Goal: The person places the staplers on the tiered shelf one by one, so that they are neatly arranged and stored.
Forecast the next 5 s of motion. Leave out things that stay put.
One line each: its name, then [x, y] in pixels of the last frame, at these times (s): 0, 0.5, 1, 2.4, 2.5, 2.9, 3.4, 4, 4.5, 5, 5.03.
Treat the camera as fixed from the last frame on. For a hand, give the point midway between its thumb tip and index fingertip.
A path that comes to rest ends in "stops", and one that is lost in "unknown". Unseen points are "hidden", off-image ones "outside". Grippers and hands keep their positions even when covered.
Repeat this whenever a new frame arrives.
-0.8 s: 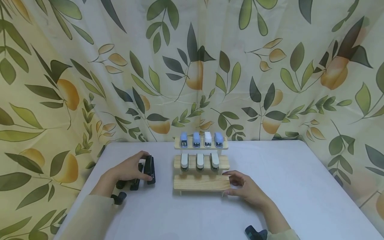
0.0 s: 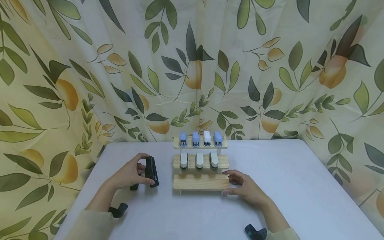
black stapler: [152, 171] [154, 175] [155, 179] [170, 190] [171, 190] [177, 194] [185, 197] [194, 199] [201, 201] [209, 199] [209, 199]
left hand: [159, 168] [161, 172] [163, 176] [179, 185] [181, 185] [187, 188] [195, 190] [205, 193] [211, 195] [218, 192] [218, 192]

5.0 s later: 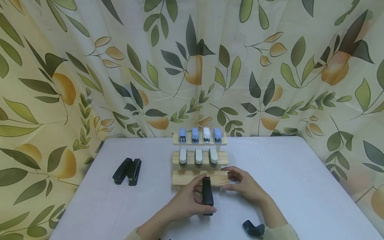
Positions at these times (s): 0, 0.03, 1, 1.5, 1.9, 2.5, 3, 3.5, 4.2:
black stapler: [208, 195] [208, 195] [213, 188] [214, 184] [214, 181] stops
left hand: [217, 189] [218, 189] [222, 182] [222, 179] [222, 177] [222, 175] [221, 175] [214, 182] [193, 185]

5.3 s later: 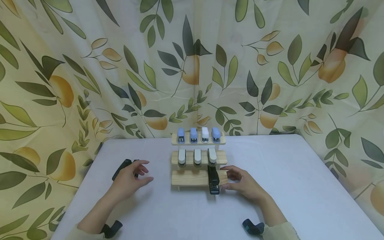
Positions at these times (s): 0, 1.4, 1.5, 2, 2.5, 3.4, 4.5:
black stapler: [136, 171] [136, 171] [136, 171] [136, 171] [134, 173] [134, 171] [138, 162]
left hand: [158, 170] [144, 169] [144, 169] [144, 170] [144, 170] [144, 170] [147, 159]

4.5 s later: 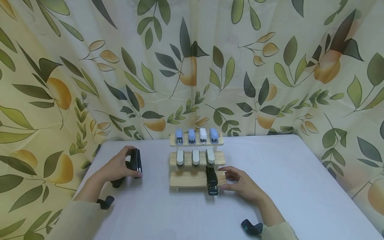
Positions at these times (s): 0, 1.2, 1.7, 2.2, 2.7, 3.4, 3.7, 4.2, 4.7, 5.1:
black stapler: [136, 163] [139, 169] [142, 172] [146, 178] [152, 181] [161, 187] [164, 189] [171, 192] [178, 195] [183, 197]
left hand: [146, 160] [150, 164] [152, 168] [157, 173] [163, 176] [172, 180] [176, 182] [183, 185] [189, 188] [195, 189]

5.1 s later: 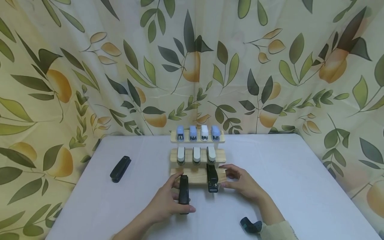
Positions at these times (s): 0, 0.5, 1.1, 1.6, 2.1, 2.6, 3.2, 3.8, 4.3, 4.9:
black stapler: [184, 194] [188, 193] [193, 190] [195, 187] [196, 183] [197, 180] [197, 179] [197, 179] stops
left hand: [195, 187] [199, 186] [203, 184] [205, 181] [206, 177] [207, 173] stops

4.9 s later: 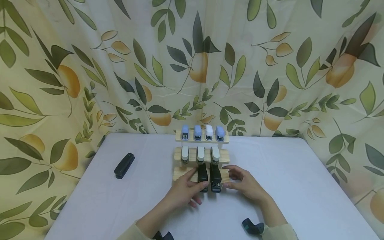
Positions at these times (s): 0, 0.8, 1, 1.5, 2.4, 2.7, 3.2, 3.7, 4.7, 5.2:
left hand: [208, 173] [183, 177] [174, 176] [158, 172] [137, 160] [132, 157] [132, 160] [133, 162] [132, 163] [131, 159]

